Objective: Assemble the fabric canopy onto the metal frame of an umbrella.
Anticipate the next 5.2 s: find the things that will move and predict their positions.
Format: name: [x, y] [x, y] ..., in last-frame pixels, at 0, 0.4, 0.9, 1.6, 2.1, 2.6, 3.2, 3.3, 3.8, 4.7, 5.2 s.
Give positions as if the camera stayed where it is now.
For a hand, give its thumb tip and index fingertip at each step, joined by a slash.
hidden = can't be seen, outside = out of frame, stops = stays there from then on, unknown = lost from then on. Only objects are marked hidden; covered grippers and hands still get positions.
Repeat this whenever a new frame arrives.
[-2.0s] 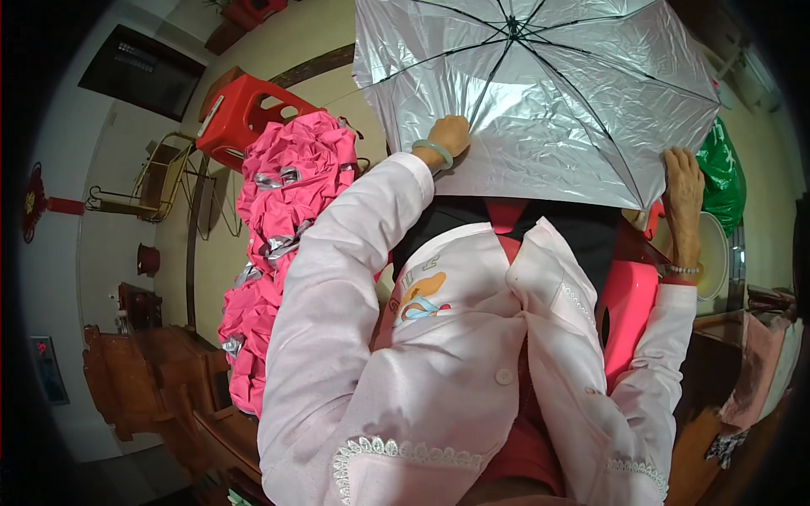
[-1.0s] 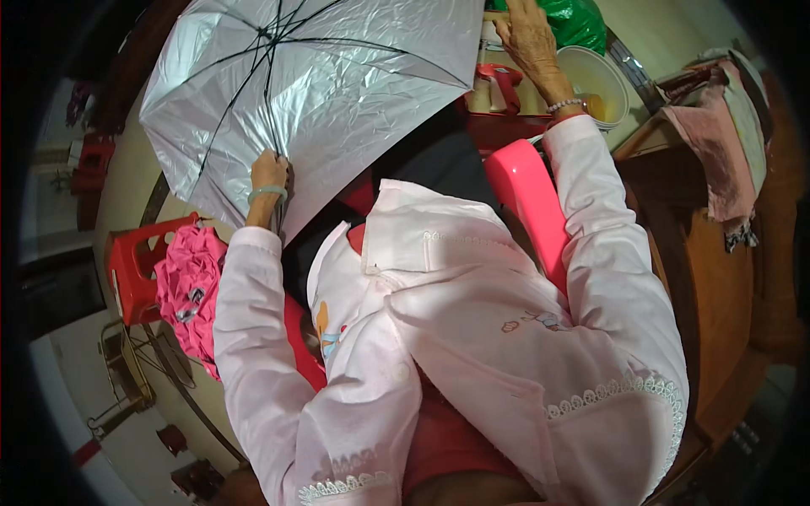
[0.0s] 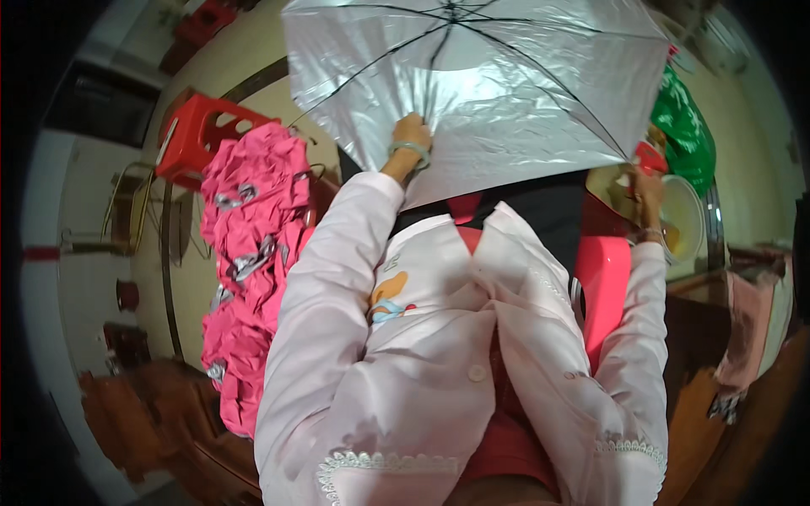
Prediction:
open silver umbrella: [466, 63] [455, 74] [458, 77] [457, 86] [458, 88] [458, 87] [453, 91] [454, 90] [456, 83] [469, 39] [472, 40]
red tagging gun: [648, 161] [652, 41] [463, 119] [452, 133] [455, 138] stops
left hand: [421, 123]/[418, 123] [419, 123]/[417, 125] [426, 127]/[429, 127] [425, 131]/[428, 126] [426, 129]/[428, 125] [428, 141]/[425, 141] [427, 134]/[428, 140] [428, 134]/[429, 139] [429, 134]/[431, 140] [421, 134]/[423, 142] [422, 135]/[423, 142]
right hand: [635, 161]/[649, 169] [634, 49]/[635, 67] [458, 126]/[454, 124] [442, 146]/[439, 141] [444, 146]/[439, 144] [449, 141]/[442, 139] [450, 144]/[443, 143] [450, 144]/[443, 144] [450, 141]/[443, 144] [443, 146]/[435, 146] [439, 145]/[433, 147]

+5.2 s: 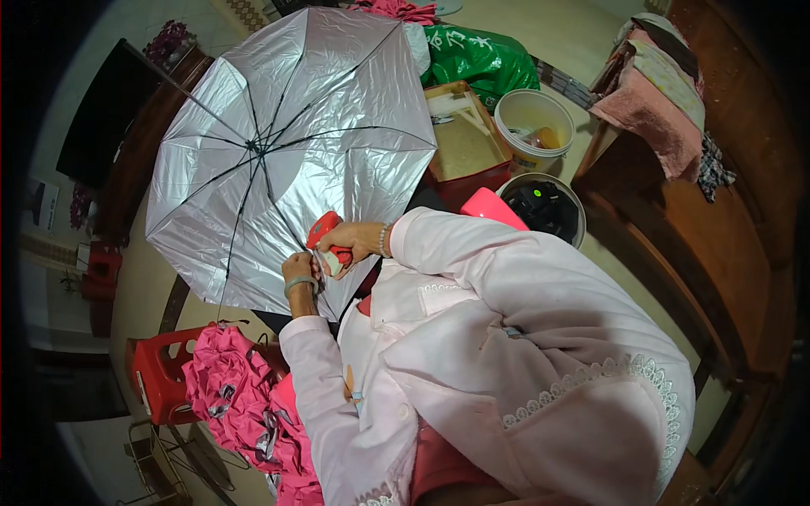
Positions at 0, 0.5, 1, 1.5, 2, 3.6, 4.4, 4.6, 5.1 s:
open silver umbrella: [283, 157] [277, 160] [278, 160] [278, 159] [279, 163] [291, 187] [277, 181] stops
red tagging gun: [328, 238] [328, 237] [329, 238] [329, 237] [328, 238] [312, 224] [339, 164] [337, 165] [350, 174]
left hand: [308, 254]/[313, 259] [309, 253]/[315, 260] [309, 253]/[315, 260] [309, 253]/[316, 260] [310, 252]/[316, 258] [320, 252]/[325, 257] [238, 281]/[233, 281] [232, 284]/[228, 282] [332, 216]/[315, 219]
right hand: [319, 253]/[319, 257] [324, 252]/[322, 256] [324, 253]/[322, 255] [323, 253]/[321, 253] [324, 253]/[321, 253] [317, 239]/[318, 241] [348, 176]/[352, 169] [340, 183]/[347, 184] [344, 185]/[344, 186]

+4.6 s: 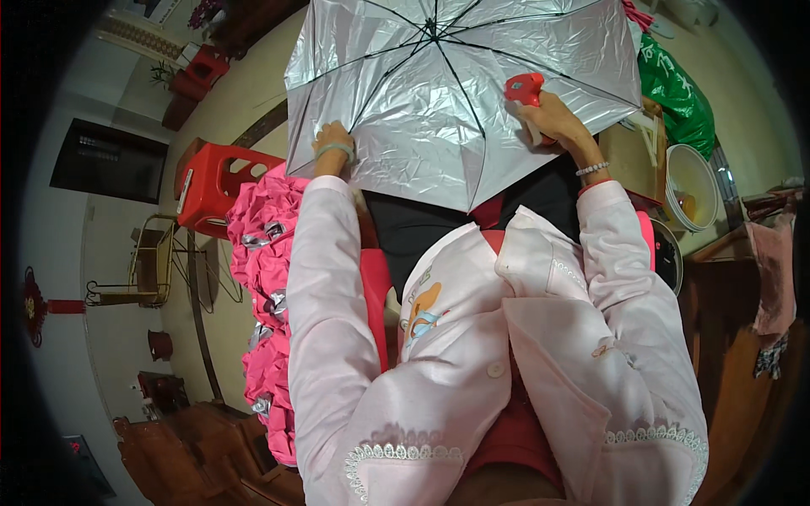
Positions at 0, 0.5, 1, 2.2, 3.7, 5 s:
open silver umbrella: [449, 70] [446, 70] [450, 67] [455, 89] [459, 100] [455, 93]
red tagging gun: [526, 94] [530, 110] [528, 111] [512, 117] [484, 143] [481, 143]
left hand: [346, 134]/[342, 130] [486, 133]/[467, 125] [451, 137]/[446, 140] [449, 141]/[453, 143] [449, 141]/[456, 148] [448, 142]/[454, 150]
right hand: [520, 111]/[525, 116] [519, 115]/[516, 115] [517, 116]/[515, 117] [503, 124]/[499, 126] [475, 145]/[469, 147] [472, 145]/[466, 146]

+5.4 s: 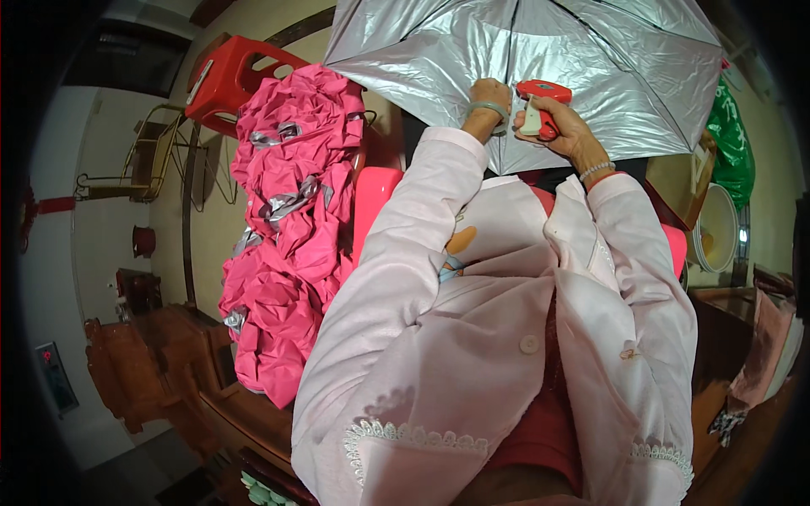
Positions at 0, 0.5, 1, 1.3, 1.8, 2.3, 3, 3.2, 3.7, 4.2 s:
open silver umbrella: [521, 44] [522, 40] [524, 49] [526, 52] [525, 51] [526, 49] [523, 36] [527, 29] [530, 18] [532, 18]

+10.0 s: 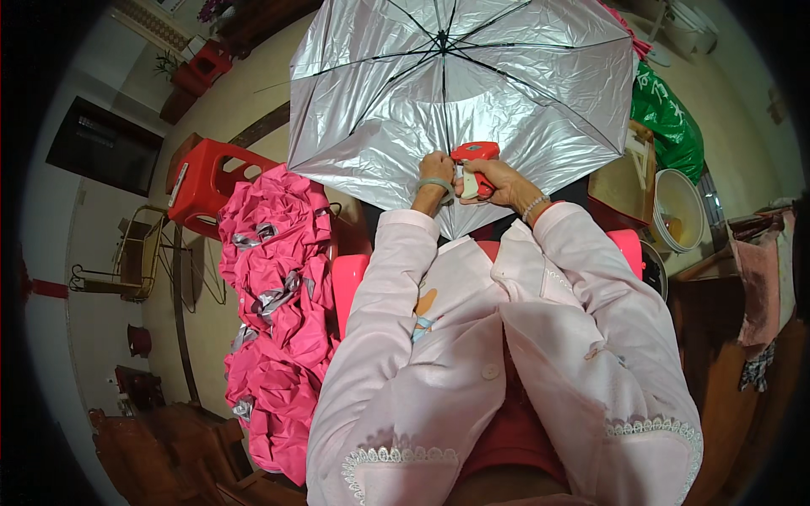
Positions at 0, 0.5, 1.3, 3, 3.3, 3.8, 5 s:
open silver umbrella: [456, 80] [456, 80] [456, 81] [443, 62] [444, 60] [452, 65] [453, 81]
red tagging gun: [476, 162] [476, 162] [477, 163] [481, 142] [478, 140] [481, 143] [518, 123]
left hand: [448, 158]/[448, 160] [448, 159]/[448, 161] [448, 160]/[449, 163] [448, 165]/[447, 162] [450, 166]/[445, 164] [445, 177]/[441, 174] [476, 134]/[461, 132]

